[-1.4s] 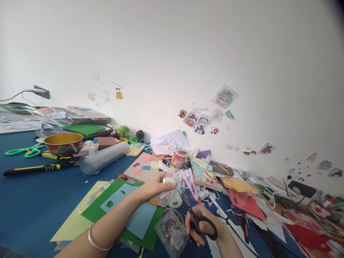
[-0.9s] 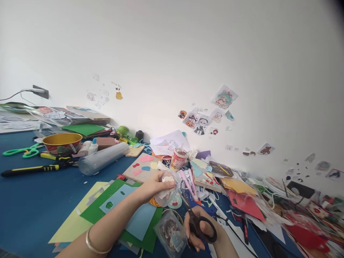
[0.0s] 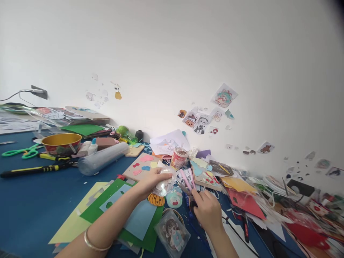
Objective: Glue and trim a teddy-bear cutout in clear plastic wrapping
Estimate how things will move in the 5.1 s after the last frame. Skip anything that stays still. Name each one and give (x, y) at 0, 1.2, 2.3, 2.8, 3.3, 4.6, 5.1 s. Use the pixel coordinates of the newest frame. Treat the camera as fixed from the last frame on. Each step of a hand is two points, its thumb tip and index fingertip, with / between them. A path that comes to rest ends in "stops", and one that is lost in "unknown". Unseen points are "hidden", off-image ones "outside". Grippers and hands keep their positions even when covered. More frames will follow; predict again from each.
black-handled scissors: (190, 196) (186, 199) (185, 198) (184, 200) (185, 201) (184, 203) (184, 204)
right hand: (197, 195)/(191, 190) (197, 203)/(189, 199) (198, 205)/(187, 193) (187, 203)/(186, 198) (193, 203)/(187, 198) (183, 205)/(186, 202) (185, 204)/(187, 205)

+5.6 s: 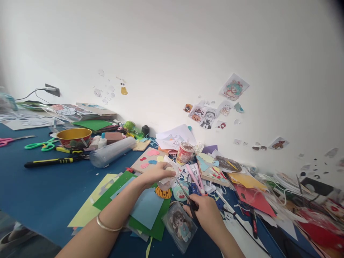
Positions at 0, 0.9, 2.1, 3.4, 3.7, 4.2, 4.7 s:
teddy-bear cutout in clear plastic: (168, 176) (180, 185) (183, 186) (181, 183) (182, 185) (181, 185) (179, 186)
black-handled scissors: (189, 200) (202, 191) (201, 192) (195, 191) stops
left hand: (176, 173)/(174, 171) (189, 177)/(190, 183) (191, 179)/(192, 179) (188, 174)/(189, 175) (189, 175)/(189, 176) (189, 176)/(190, 177) (188, 178)/(188, 177)
right hand: (188, 205)/(191, 209) (191, 191)/(193, 189) (190, 191)/(192, 190) (186, 195)/(194, 189) (187, 194)/(194, 189) (186, 196)/(194, 195) (188, 195)/(195, 187)

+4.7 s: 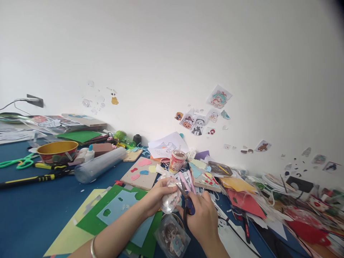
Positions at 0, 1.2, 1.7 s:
black-handled scissors: (185, 200) (185, 203) (196, 200)
right hand: (180, 205)/(187, 195) (184, 203)/(186, 197) (186, 199)/(187, 194)

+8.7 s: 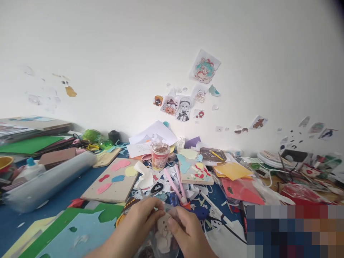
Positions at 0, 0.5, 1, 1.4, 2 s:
teddy-bear cutout in clear plastic: (164, 233) (167, 229) (163, 239) (160, 216) (131, 184)
left hand: (161, 209)/(161, 217) (150, 203)/(154, 202) (157, 209)/(154, 225) (161, 217)/(165, 212) (134, 183)/(136, 182)
right hand: (167, 219)/(169, 230) (172, 214)/(168, 222) (169, 232)/(164, 224) unknown

